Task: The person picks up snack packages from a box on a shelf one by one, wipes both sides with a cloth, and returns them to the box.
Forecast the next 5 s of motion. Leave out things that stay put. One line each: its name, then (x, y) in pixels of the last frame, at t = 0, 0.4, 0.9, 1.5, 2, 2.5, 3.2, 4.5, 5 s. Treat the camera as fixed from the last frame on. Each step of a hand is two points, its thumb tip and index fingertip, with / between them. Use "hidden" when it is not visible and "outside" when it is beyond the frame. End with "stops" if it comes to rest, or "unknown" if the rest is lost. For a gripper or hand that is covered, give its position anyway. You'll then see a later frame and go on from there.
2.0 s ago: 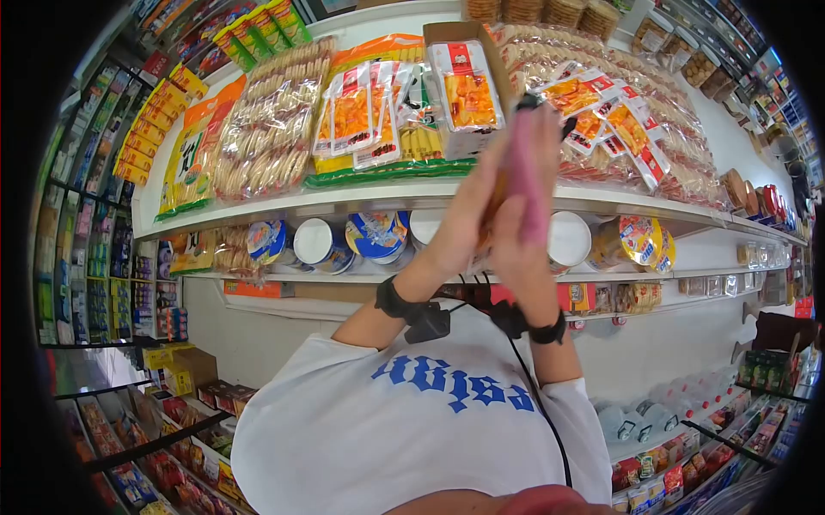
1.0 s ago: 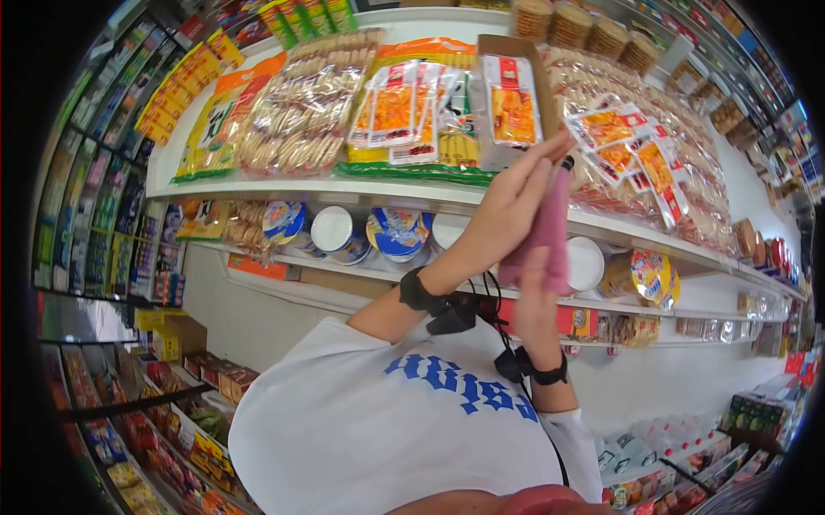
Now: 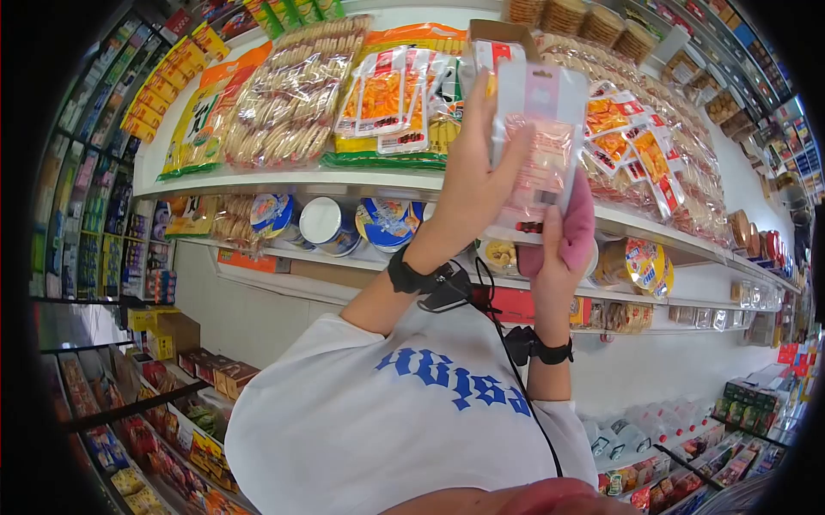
pink cloth with black trim: (571, 225) (539, 198) (545, 210) (505, 217) (506, 223) (612, 186) (589, 234) (566, 209) (520, 193)
red and white packet of orange snack: (535, 152) (546, 141) (505, 150) (507, 141) (511, 146) (612, 116) (651, 123) stops
red and white packet of orange snack: (498, 59) (498, 59) (498, 59) (498, 59) (498, 59) (498, 59) (498, 59) (553, 157) (491, 100)
left hand: (533, 129)/(492, 75) (508, 135)/(556, 143) (485, 124)/(505, 119) (455, 124)/(523, 120) (455, 130)/(512, 119) (518, 148)/(520, 119) (527, 109)/(527, 49) (499, 185)/(504, 144) (449, 100)/(481, 99)
right hand: (555, 204)/(574, 167) (515, 210)/(546, 147) (530, 197)/(533, 169) (487, 235)/(479, 184) (483, 235)/(491, 185) (627, 150)/(618, 145) (615, 216)/(600, 199) (524, 236)/(557, 169) (481, 242)/(493, 172)

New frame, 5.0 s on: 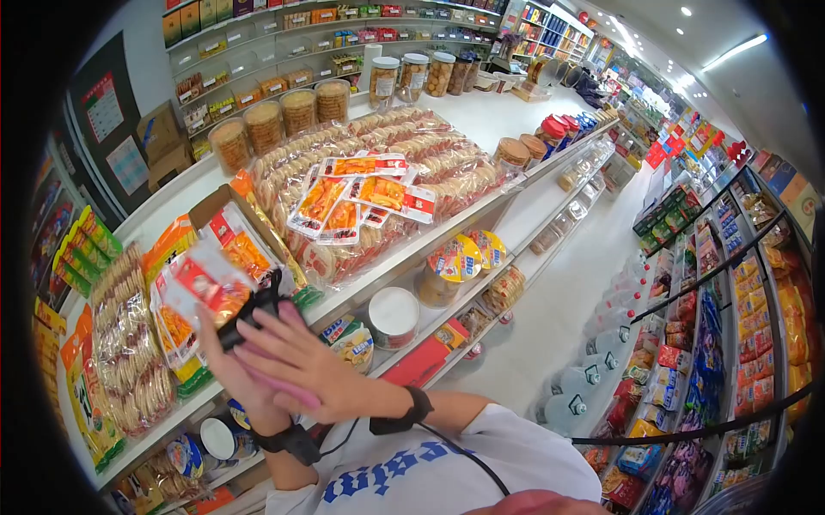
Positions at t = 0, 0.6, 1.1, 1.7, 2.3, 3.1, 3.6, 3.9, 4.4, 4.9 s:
pink cloth with black trim: (268, 348) (327, 315) (296, 303) (295, 348) (289, 355) (337, 253) (352, 290) (343, 278) (305, 288) (319, 316)
red and white packet of orange snack: (217, 294) (285, 311) (279, 324) (216, 328) (240, 289) (314, 194) (304, 194) stops
red and white packet of orange snack: (240, 245) (240, 245) (240, 245) (240, 245) (240, 245) (240, 245) (240, 245) (231, 246) (266, 308) (258, 309)
left hand: (195, 316)/(216, 291) (276, 289)/(228, 263) (258, 319)/(277, 282) (179, 334)/(192, 301) (228, 304)/(244, 283) (218, 264)/(209, 247) (258, 256)/(227, 214) (251, 253)/(216, 217) (236, 288)/(185, 260) (255, 307)/(244, 280)
right hand: (275, 397)/(242, 350) (312, 324)/(312, 282) (293, 338)/(268, 274) (306, 356)/(272, 328) (287, 373)/(257, 341) (339, 228)/(331, 223) (358, 265)/(347, 261) (365, 262)/(355, 254) (310, 293)/(300, 280) (286, 328)/(282, 312)

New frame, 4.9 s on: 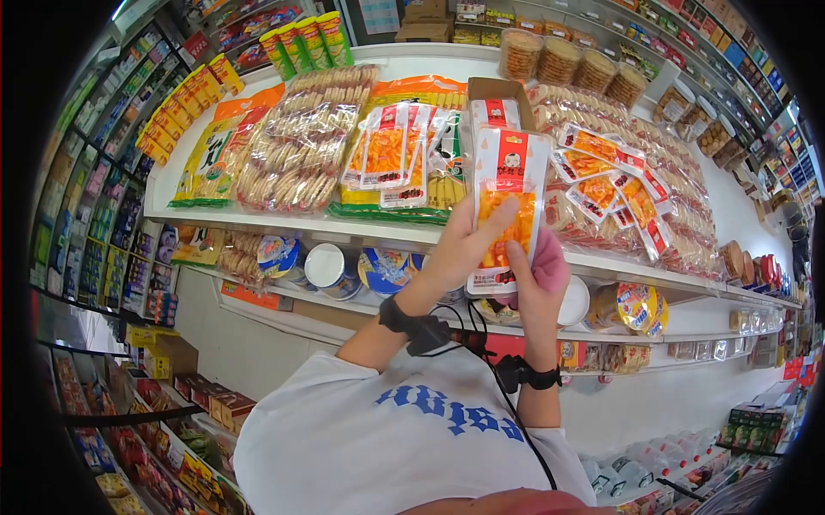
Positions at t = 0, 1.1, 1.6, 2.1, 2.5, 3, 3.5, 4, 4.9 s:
pink cloth with black trim: (548, 261) (506, 266) (559, 264) (519, 217) (522, 243) (533, 276) (556, 273) (579, 287) (571, 254)
red and white packet of orange snack: (505, 210) (508, 183) (534, 196) (508, 257) (465, 197) (483, 202) (514, 193) (491, 189) (600, 154)
left hand: (512, 207)/(512, 177) (479, 168)/(509, 164) (511, 192)/(476, 143) (489, 206)/(532, 200) (452, 171)/(468, 161) (474, 182)/(479, 167) (463, 171)/(457, 148) (507, 218)/(516, 213) (455, 211)/(461, 201)
right hand: (512, 246)/(516, 229) (481, 287)/(480, 238) (530, 255)/(555, 218) (508, 232)/(511, 177) (509, 254)/(507, 227) (504, 266)/(523, 226) (535, 257)/(554, 220) (573, 276)/(570, 259) (570, 238)/(578, 223)

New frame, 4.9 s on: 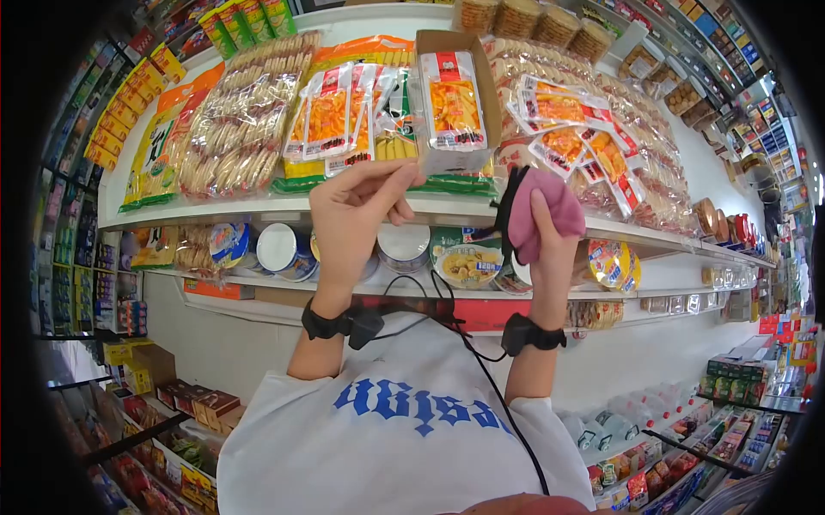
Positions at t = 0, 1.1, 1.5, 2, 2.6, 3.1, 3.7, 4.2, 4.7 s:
pink cloth with black trim: (540, 212) (595, 293) (591, 284) (556, 232) (482, 260) (497, 200) (454, 233) (478, 235) (481, 174)
red and white packet of orange snack: (452, 100) (452, 100) (462, 101) (497, 153) (400, 176) (470, 199) (420, 153) (444, 198) (455, 240)
left hand: (403, 171)/(411, 159) (476, 74)/(465, 58) (485, 129)/(485, 75) (510, 172)/(516, 88) (412, 166)/(411, 121) (455, 211)/(484, 171) (373, 121)/(424, 96) (428, 153)/(419, 89) (432, 168)/(473, 156)
right hand: (538, 194)/(546, 178) (620, 288)/(611, 276) (614, 276)/(606, 264) (588, 236)/(571, 217) (459, 228)/(450, 210) (482, 230)/(498, 138) (455, 253)/(450, 191) (458, 244)/(473, 183) (460, 188)/(473, 129)

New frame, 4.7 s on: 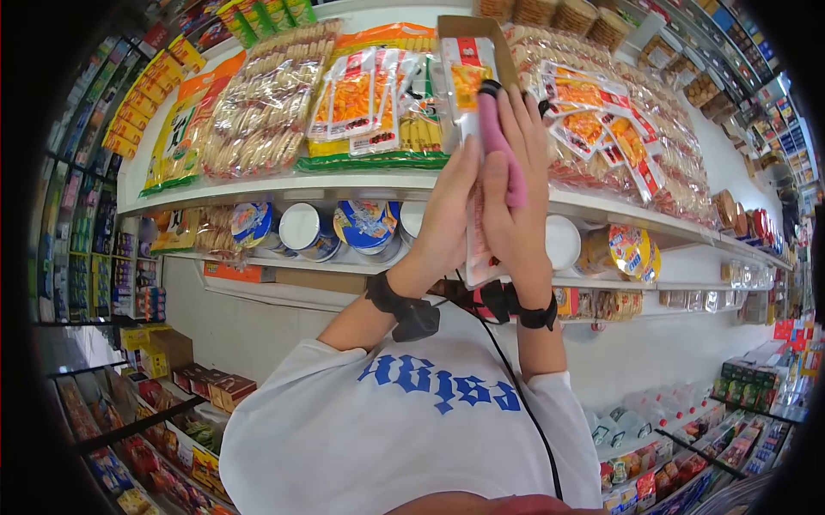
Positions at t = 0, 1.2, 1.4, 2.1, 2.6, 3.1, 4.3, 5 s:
pink cloth with black trim: (503, 144) (535, 180) (530, 214) (543, 216) (544, 196) (547, 186) (585, 208) (562, 193)
red and white packet of orange snack: (478, 212) (482, 129) (467, 134) (536, 182) (606, 227) (612, 206) (585, 133) (585, 133)
red and white packet of orange snack: (469, 77) (469, 77) (469, 77) (469, 77) (469, 77) (469, 77) (486, 83) (531, 143)
left hand: (455, 139)/(495, 131) (499, 151)/(510, 162) (476, 137)/(481, 138) (516, 218)/(533, 142) (567, 294)/(606, 227) (567, 270)/(595, 243) (502, 113)/(492, 62) (485, 157)/(486, 145)
right hand: (483, 157)/(495, 102) (509, 183)/(530, 139) (496, 212)/(512, 171) (529, 212)/(524, 182) (613, 264)/(590, 216) (612, 244)/(589, 200) (596, 201)/(601, 183) (546, 177)/(562, 152)

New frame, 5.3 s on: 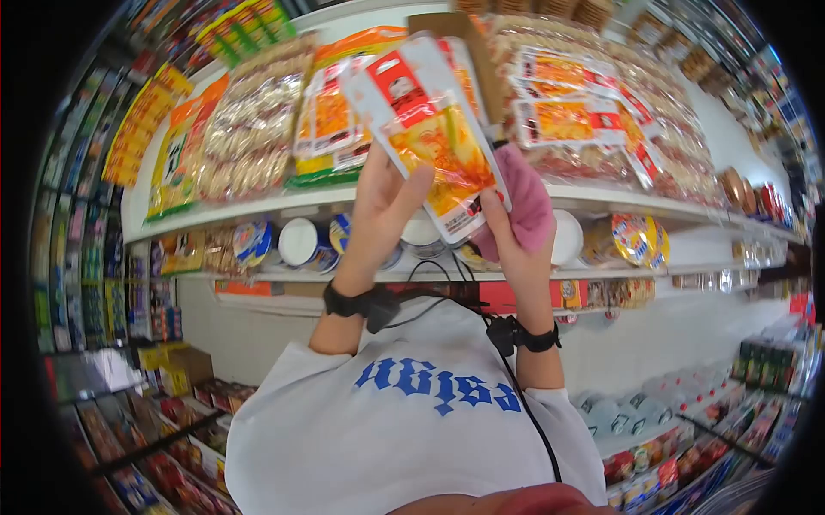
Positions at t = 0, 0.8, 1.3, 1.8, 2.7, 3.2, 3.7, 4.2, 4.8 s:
pink cloth with black trim: (522, 201) (514, 156) (528, 204) (458, 184) (498, 197) (512, 223) (534, 197) (562, 150) (561, 217)
red and white packet of orange snack: (431, 139) (484, 206) (468, 148) (459, 165) (443, 153) (467, 162) (457, 137) (611, 93) (606, 92)
left hand: (426, 164)/(410, 114) (480, 204)/(490, 154) (442, 138)/(426, 95) (394, 151)/(470, 131) (357, 135)/(411, 109) (400, 147)/(403, 106) (453, 162)/(469, 164) (446, 106)/(445, 84) (475, 85)/(453, 48)
right hand: (485, 193)/(511, 148) (494, 166)/(489, 96) (518, 198)/(504, 168) (419, 211)/(433, 132) (483, 208)/(476, 181) (474, 212)/(494, 162) (504, 202)/(527, 155) (575, 130)/(570, 113) (583, 203)/(581, 180)

